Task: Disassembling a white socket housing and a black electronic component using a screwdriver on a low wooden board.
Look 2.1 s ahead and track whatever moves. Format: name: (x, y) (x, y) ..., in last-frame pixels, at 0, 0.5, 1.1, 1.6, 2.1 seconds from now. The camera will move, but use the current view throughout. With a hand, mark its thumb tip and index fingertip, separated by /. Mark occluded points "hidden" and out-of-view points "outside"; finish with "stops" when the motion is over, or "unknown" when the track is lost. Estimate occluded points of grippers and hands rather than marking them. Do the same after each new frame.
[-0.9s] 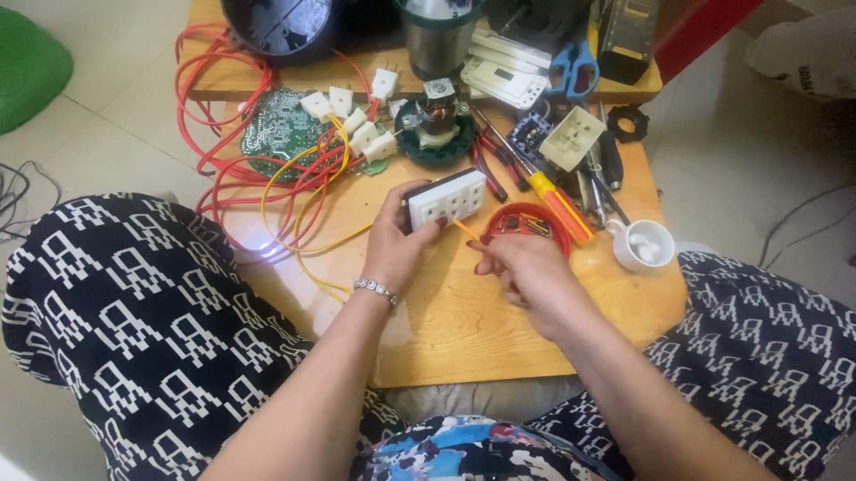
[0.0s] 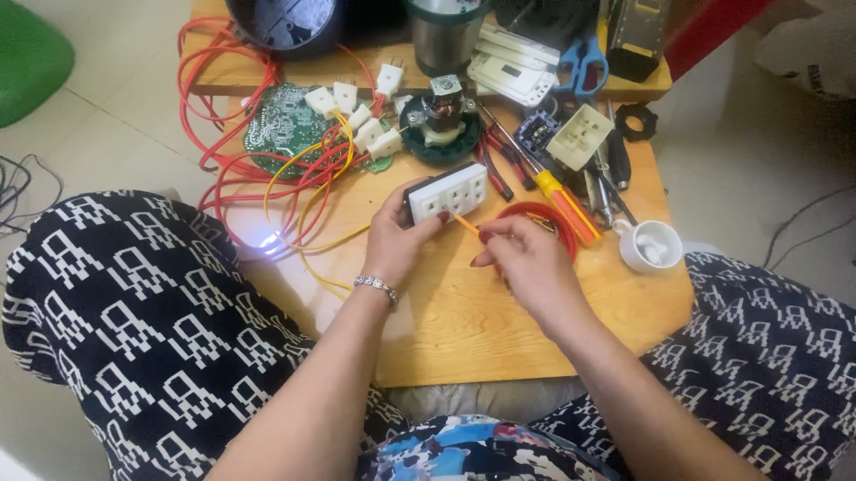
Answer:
left hand: (451, 221)/(427, 181) (452, 225)/(430, 183) (452, 226)/(428, 185) (451, 217)/(423, 179) (446, 213)/(415, 169)

